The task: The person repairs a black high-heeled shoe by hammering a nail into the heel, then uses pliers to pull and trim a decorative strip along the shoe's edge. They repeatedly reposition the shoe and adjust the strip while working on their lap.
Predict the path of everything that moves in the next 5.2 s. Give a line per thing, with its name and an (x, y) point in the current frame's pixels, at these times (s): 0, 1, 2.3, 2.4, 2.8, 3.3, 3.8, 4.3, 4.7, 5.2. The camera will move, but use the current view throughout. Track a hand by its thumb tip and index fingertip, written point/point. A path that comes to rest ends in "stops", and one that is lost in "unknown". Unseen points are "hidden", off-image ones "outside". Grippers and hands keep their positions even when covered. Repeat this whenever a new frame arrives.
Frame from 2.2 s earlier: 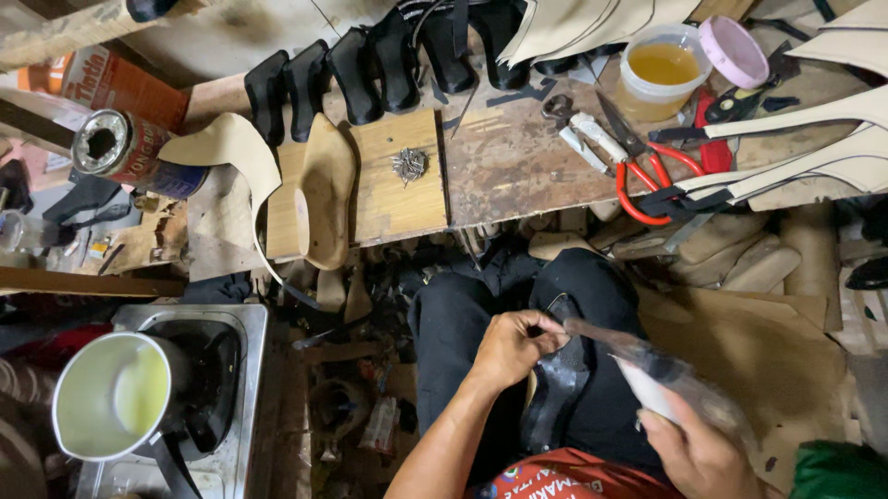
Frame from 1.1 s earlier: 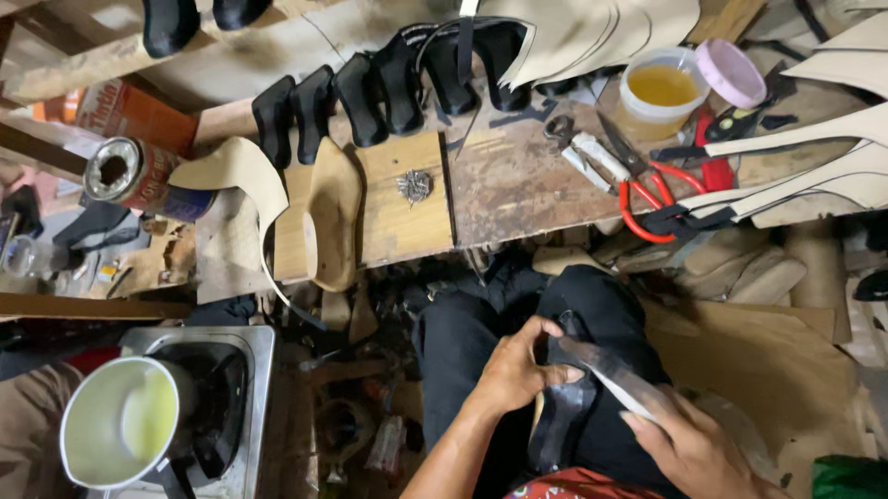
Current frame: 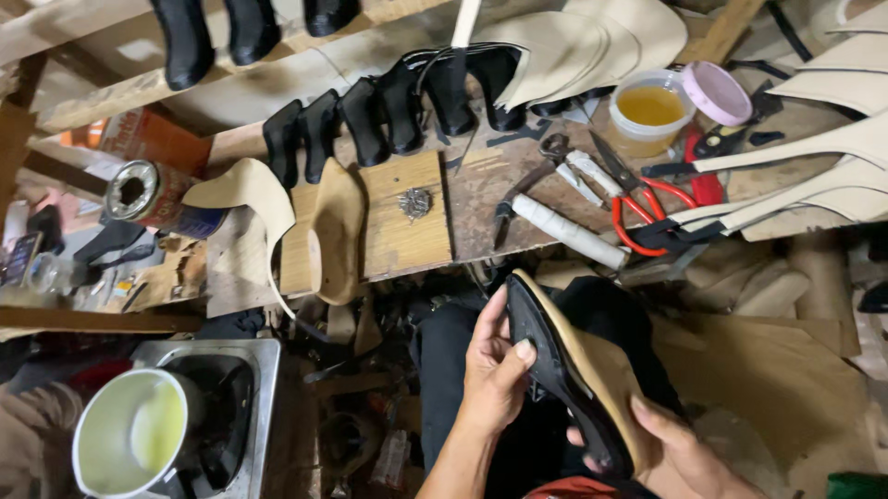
wooden shoe last with black insole: (580, 374) (547, 352) (544, 354) (544, 354) (546, 356) (516, 359) (533, 343) (606, 399) (647, 432) (631, 427)
black shoe upper with silver strip and cream lining: (853, 122) (853, 122) outside outside (794, 228) (618, 346) (626, 406) (679, 386) (625, 377) (616, 367)
left hand: (531, 349)/(513, 292) (481, 348)/(472, 330) (467, 345)/(458, 336) (466, 346)/(458, 337) (468, 344)/(456, 332) (556, 417)/(567, 415) (516, 369)/(546, 362) (592, 384)/(594, 381) (597, 401)/(606, 387) (580, 399)/(588, 390)
right hand: (638, 403)/(608, 377) (623, 374)/(604, 344) outside outside outside (608, 331)/(623, 338) (629, 395)/(645, 404) (684, 390)/(674, 381) (704, 383)/(697, 358) (694, 412)/(693, 402)

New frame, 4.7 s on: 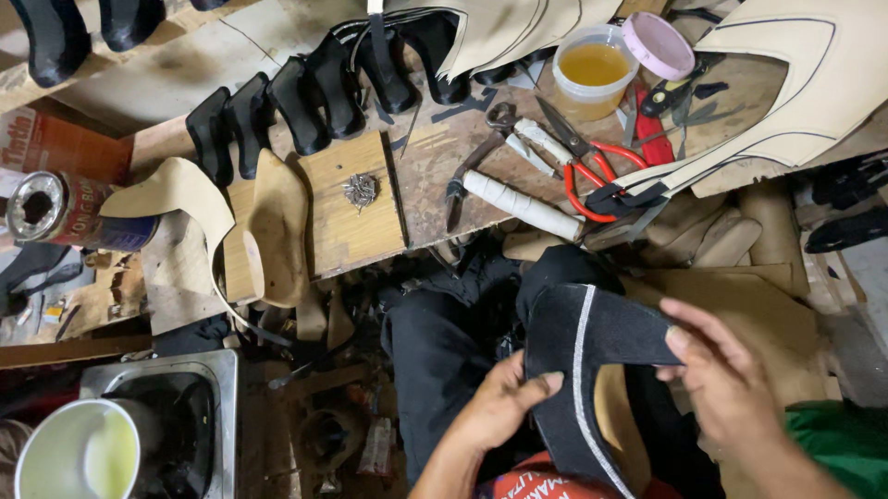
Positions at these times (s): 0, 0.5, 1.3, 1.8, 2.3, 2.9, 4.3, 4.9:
wooden shoe last with black insole: (610, 402) (596, 398) (595, 400) (593, 399) (549, 416) (545, 420) (553, 476) (556, 491)
black shoe upper with silver strip and cream lining: (583, 353) (577, 344) (578, 343) (576, 342) (543, 429) (536, 438) (532, 407) (538, 433)
left hand: (560, 378)/(569, 362) (545, 377)/(552, 365) (552, 380)/(565, 382) (550, 375)/(562, 375) (511, 395)/(523, 377) (529, 401)/(540, 387) (515, 406)/(535, 399) (509, 421)/(533, 409)
right hand: (662, 346)/(656, 321) (657, 375)/(656, 364) (649, 385)/(641, 387) (633, 385)/(629, 393) (596, 457)/(611, 447) (595, 473)/(597, 454) (590, 439)/(591, 433) (593, 461)/(604, 447)

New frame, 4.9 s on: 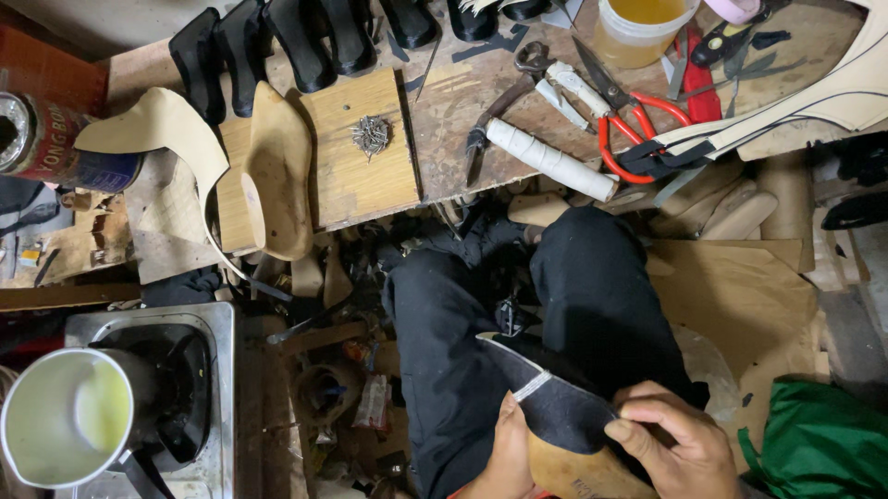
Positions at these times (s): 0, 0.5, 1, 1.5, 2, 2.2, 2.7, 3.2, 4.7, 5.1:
hammer with white-wrapped handle: (527, 148) (527, 148) (527, 148) (527, 148) (527, 148) (527, 148) (527, 148) (527, 148) (545, 292) (514, 140)
wooden shoe last with black insole: (572, 457) (543, 426) (533, 308) (491, 322) (477, 335) (467, 339) (464, 342) (470, 344) (483, 314) (476, 356)
black shoe upper with silver strip and cream lining: (555, 399) (542, 468) (554, 315) (517, 308) (510, 313) (500, 313) (499, 318) (492, 339) (516, 310) (559, 332)
left hand: (526, 386)/(551, 375) (535, 402)/(553, 402) (501, 315)/(495, 302) (487, 349)/(455, 317) (488, 365)/(459, 336) (486, 369)/(454, 337) (481, 374)/(458, 351) (473, 382)/(468, 368) (473, 350)/(457, 334) (558, 373)/(547, 297)
right hand: (613, 430)/(624, 416) (620, 452)/(587, 378) (615, 333)/(612, 289) (535, 343)/(531, 332) (499, 359)/(493, 346) (494, 357)/(488, 350) (485, 362)/(484, 356) (486, 368)/(485, 326) (552, 319)/(543, 288) (519, 176)/(500, 140)

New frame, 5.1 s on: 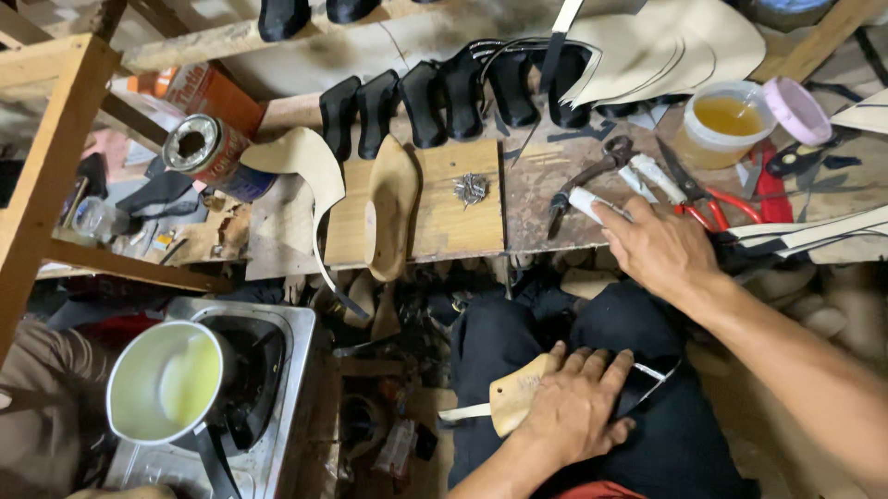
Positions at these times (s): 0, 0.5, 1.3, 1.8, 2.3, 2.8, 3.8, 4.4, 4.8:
wooden shoe last with black insole: (548, 391) (620, 399) (613, 438) (612, 422) (609, 426) (643, 451) (680, 491) (653, 458) (649, 464)
black shoe upper with silver strip and cream lining: (631, 381) (609, 378) (607, 407) (613, 393) (611, 398) (647, 425) (670, 464) (642, 433) (641, 435)
metal pincers with white-wrapped handles: (637, 171) (637, 171) (637, 171) (640, 169) (685, 157) (754, 379) (710, 467) (671, 429) (673, 439)
left hand: (627, 421)/(623, 347) (627, 414)/(606, 344) (605, 402)/(612, 391) (606, 384)/(612, 371) (612, 389)/(614, 369) (655, 422)/(654, 396) (689, 482)/(698, 444) (658, 437)/(658, 399) (641, 434)/(656, 390)
right hand: (609, 238)/(596, 206) (632, 368)/(626, 344) (618, 407)/(619, 389) (649, 190)/(668, 162) (736, 186)/(744, 132) (813, 429)/(763, 367) outside (688, 463)/(691, 462) (682, 468)/(691, 453)

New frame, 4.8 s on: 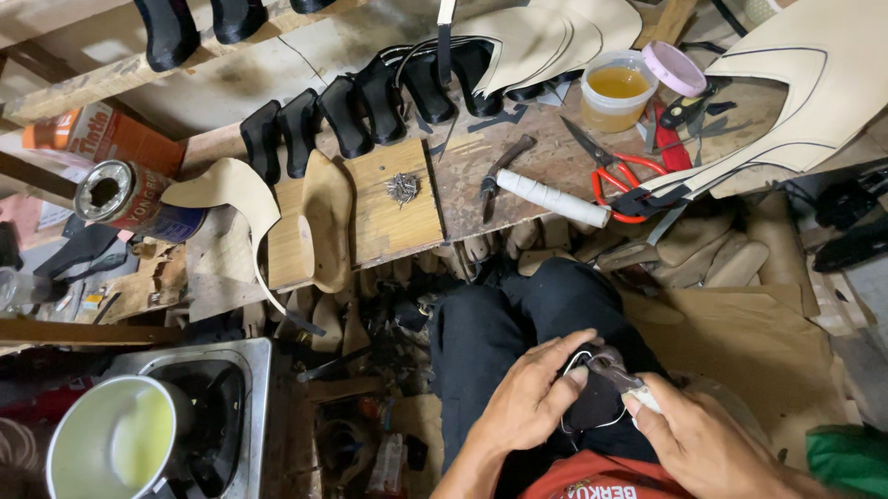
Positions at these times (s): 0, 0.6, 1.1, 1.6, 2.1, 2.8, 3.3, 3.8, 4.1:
wooden shoe last with black insole: (594, 402) (609, 410) (593, 418) (595, 410) (578, 394) (568, 384) (545, 354) (600, 350) (575, 385)
black shoe upper with silver strip and cream lining: (583, 377) (597, 388) (585, 398) (588, 389) (570, 369) (563, 357) (538, 332) (561, 323) (538, 341)
metal pincers with white-wrapped handles: (629, 384) (636, 394) (635, 398) (631, 397) (602, 370) (595, 381) hidden hidden hidden
left hand: (582, 376)/(589, 334) (588, 368)/(597, 343) (587, 361)/(590, 363) (575, 377)/(575, 342) (563, 373)/(563, 325) (550, 356)/(547, 309) (513, 324)/(513, 289) (513, 314)/(510, 284) (527, 353)/(528, 342)
right hand: (630, 402)/(637, 387) (644, 416)/(651, 405) (635, 417)/(650, 413) (632, 417)/(632, 427) (610, 385)/(626, 385) (600, 388)/(602, 385) (650, 416)/(642, 394) (654, 394)/(655, 368) (648, 427)/(644, 389)

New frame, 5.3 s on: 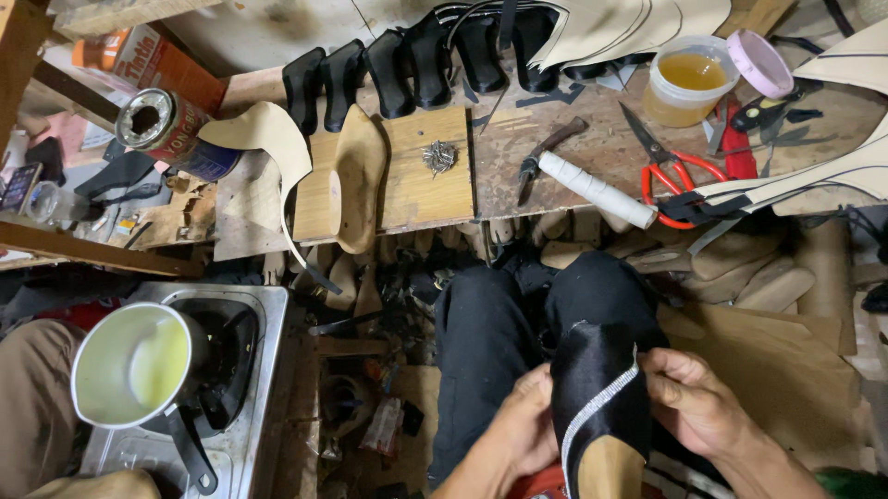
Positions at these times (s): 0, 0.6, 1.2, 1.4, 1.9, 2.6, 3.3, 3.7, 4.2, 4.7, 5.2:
wooden shoe last with black insole: (605, 437) (559, 306) (543, 340) (534, 347) (514, 364) (530, 340) (540, 333) (545, 331) (543, 348) (537, 361) (542, 358)
black shoe upper with silver strip and cream lining: (599, 388) (602, 304) (595, 334) (584, 336) (574, 351) (582, 327) (586, 326) (590, 328) (588, 344) (585, 355) (588, 347)
metal pincers with white-wrapped handles: hidden (652, 467) (626, 357) (621, 356) (629, 358) (617, 342) (618, 333) (620, 359) (591, 415) (594, 423) (604, 413)
left hand: (548, 373)/(585, 376) (593, 356)/(552, 303) (569, 364)/(575, 332) (568, 369)/(574, 344) (575, 392)/(572, 366) (563, 356)/(569, 331) (559, 358)/(564, 338) (556, 366)/(561, 314) (544, 385)/(546, 342) (546, 402)/(548, 359) (554, 390)/(555, 341)
right hand: (655, 381)/(644, 381) (653, 469)/(648, 439) (637, 379)/(623, 360) (625, 375)/(625, 371) (633, 368)/(646, 380) (619, 360)/(616, 337) (614, 337)/(617, 344) (613, 374)/(609, 381) (594, 424)/(579, 407) (594, 441)/(585, 418) (606, 425)/(606, 398)

